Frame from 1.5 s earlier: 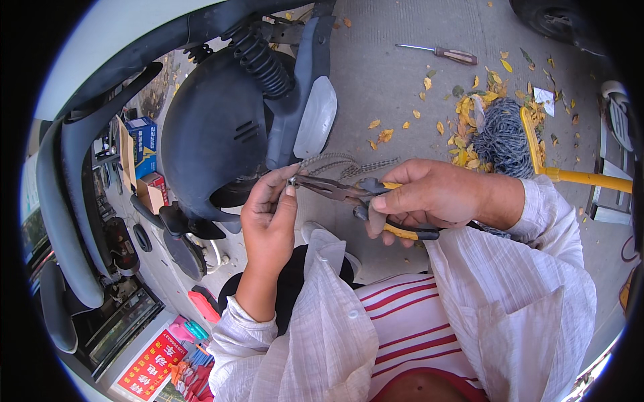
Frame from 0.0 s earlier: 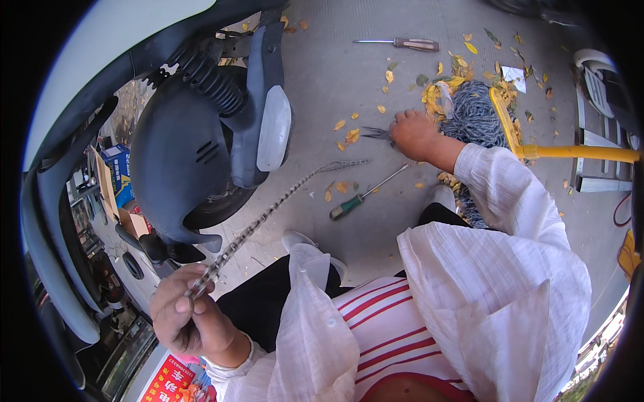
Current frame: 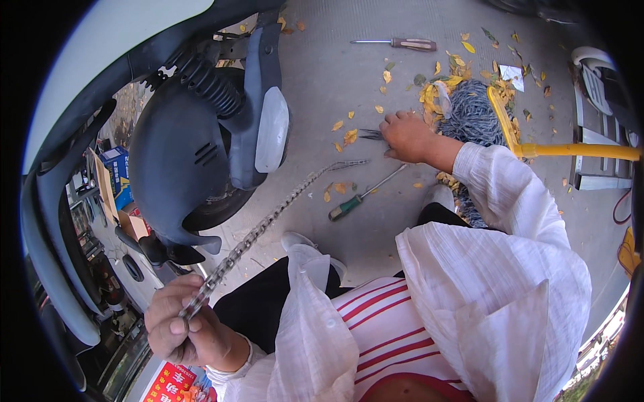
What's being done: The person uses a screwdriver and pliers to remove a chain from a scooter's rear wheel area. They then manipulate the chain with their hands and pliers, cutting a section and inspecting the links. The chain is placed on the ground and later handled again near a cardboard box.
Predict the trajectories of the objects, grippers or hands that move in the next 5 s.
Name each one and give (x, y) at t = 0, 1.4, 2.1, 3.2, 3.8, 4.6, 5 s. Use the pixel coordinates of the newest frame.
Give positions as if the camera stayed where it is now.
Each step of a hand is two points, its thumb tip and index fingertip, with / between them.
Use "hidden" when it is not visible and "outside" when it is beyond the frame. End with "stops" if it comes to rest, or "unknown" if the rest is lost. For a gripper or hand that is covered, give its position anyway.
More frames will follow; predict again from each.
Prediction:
silver metal drive chain: (264, 224) (290, 232) (305, 216) (307, 225) (295, 205) (349, 113) (353, 97)
yellow and black pliers: (378, 135) (417, 137) stops
left hand: (199, 312)/(186, 318) (289, 239)/(281, 221) (293, 246)/(284, 236) (316, 231)/(285, 170) (292, 219)/(309, 193) (289, 185)/(304, 174) (253, 203)/(270, 194)
right hand: (392, 149)/(389, 132) (332, 225)/(323, 213) (318, 224)/(302, 197) (341, 231)/(327, 219) (293, 189)/(284, 167) (350, 89)/(317, 102) (375, 53)/(323, 78)

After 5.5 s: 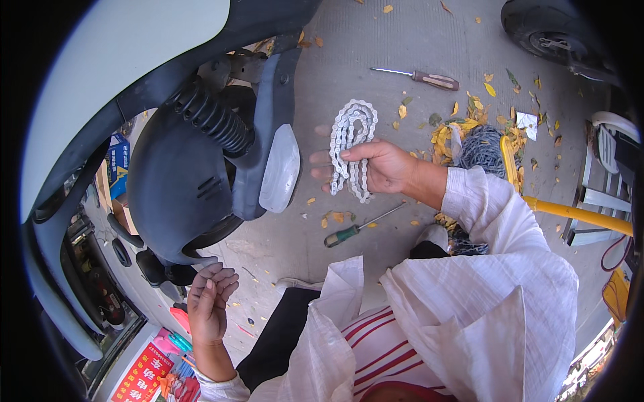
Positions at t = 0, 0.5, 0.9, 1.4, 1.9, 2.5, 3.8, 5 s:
silver metal drive chain: (351, 146) (369, 148) (375, 168) (339, 223) (292, 262) (264, 270) (262, 277) (259, 261)
left hand: (209, 279)/(218, 265) (209, 292)/(216, 278) (201, 287)/(209, 271) (179, 287)/(186, 274) (203, 288)/(209, 277) (247, 267)/(257, 258) (246, 275)/(261, 261) (242, 253)/(255, 241)
right hand: (345, 156)/(318, 133) (354, 154)/(341, 127) (369, 178)/(348, 145) (338, 243)/(310, 203) (285, 273)/(274, 243) (264, 277)/(262, 270) (263, 284)/(266, 278) (270, 280)/(276, 275)

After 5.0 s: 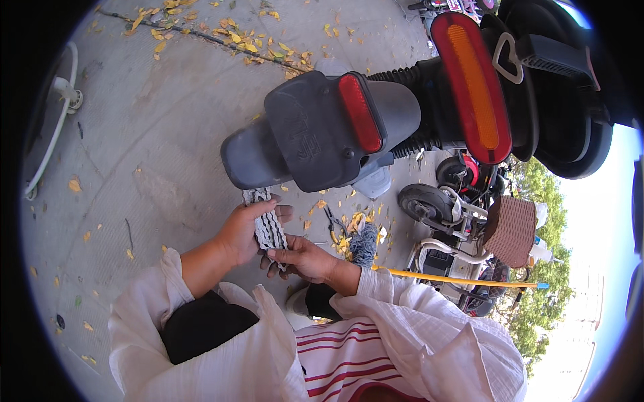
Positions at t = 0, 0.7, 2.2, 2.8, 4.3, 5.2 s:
silver metal drive chain: (267, 223) (220, 223) (175, 222) hidden outside outside
left hand: (270, 201)/(279, 200) (229, 208)/(230, 209) (174, 222)/(179, 221) unknown
right hand: (271, 252)/(267, 250) (289, 245)/(279, 246) (319, 226)/(310, 228) (333, 242)/(319, 242) (376, 214)/(366, 205) (408, 81)/(420, 77)

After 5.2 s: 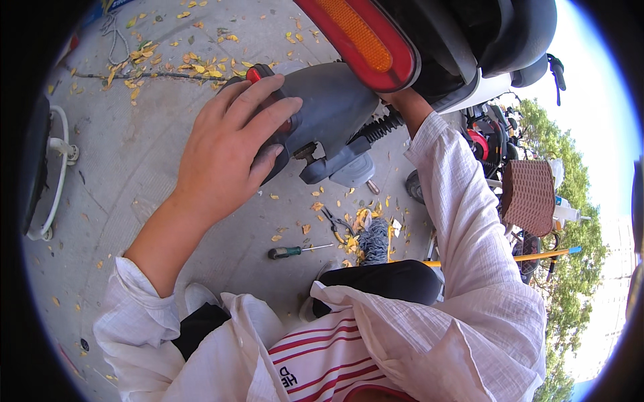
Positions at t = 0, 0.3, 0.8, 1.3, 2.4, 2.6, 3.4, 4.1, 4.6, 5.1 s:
gray scooter main seat: (531, 70) (531, 70) (531, 70) (531, 70) (531, 70) (531, 70) (531, 70) (531, 70) (531, 70) (515, 46)
left hand: (262, 148)/(293, 104) (259, 147)/(292, 104) (262, 144)/(291, 104) (260, 146)/(291, 105) (262, 148)/(282, 105) (252, 142)/(268, 104) (462, 152)/(477, 133) outside outside outside
right hand: (360, 60)/(378, 54) (356, 53)/(380, 58) (352, 47)/(374, 53) (351, 47)/(370, 54) (357, 224)/(344, 206) (333, 244)/(323, 222) (542, 141)/(538, 123) (509, 167)/(511, 158) (499, 160)/(501, 152) unknown

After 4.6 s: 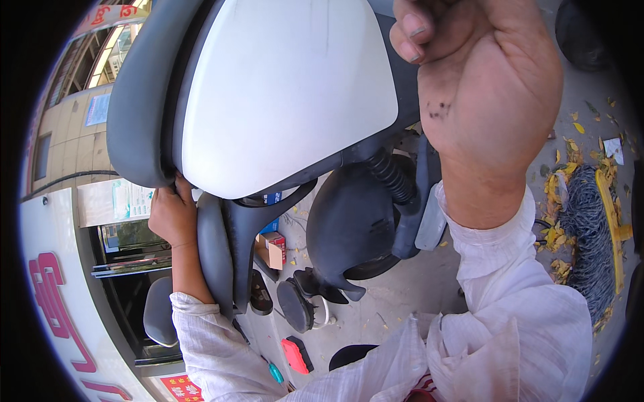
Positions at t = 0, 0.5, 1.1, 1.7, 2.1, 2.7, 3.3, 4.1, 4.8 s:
gray scooter main seat: (146, 90) (153, 66) (149, 77) (148, 90) (144, 93) (149, 79) (160, 55) (146, 81) (153, 87)
left hand: (179, 176)/(172, 181) (177, 176)/(130, 188) (180, 172)/(128, 166) (181, 171)/(124, 168) (180, 172)/(123, 169) (180, 171)/(123, 167) (177, 174)/(123, 171) (170, 191)/(124, 188) (165, 190)/(146, 177)

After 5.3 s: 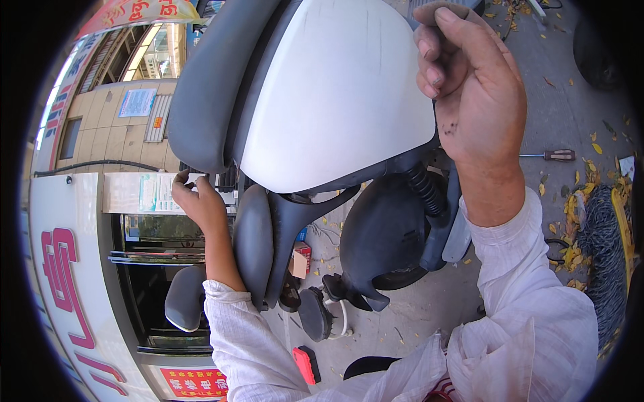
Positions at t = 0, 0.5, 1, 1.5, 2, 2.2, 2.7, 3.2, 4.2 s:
round black stool with white frame: (318, 315) (318, 315) (318, 315) (318, 315) (318, 315) (314, 315) (322, 314) (326, 324) (329, 334)
gray scooter main seat: (209, 82) (210, 85) (214, 114) stops
left hand: (198, 178)/(184, 172) (179, 154)/(161, 159) (158, 177)/(147, 176) (327, 336)/(326, 331) (330, 322)/(317, 325) (321, 314)/(308, 314) (318, 317)/(315, 317) (324, 330)/(320, 329) (325, 326)/(325, 313)
right hand: (450, 17)/(423, 21) (460, 21)/(437, 23) (382, 54)/(362, 70) (323, 228)/(291, 206) (321, 182)/(303, 158) (338, 165)/(322, 137) (397, 128)/(393, 100) (375, 140)/(375, 114) (441, 116)/(461, 82)

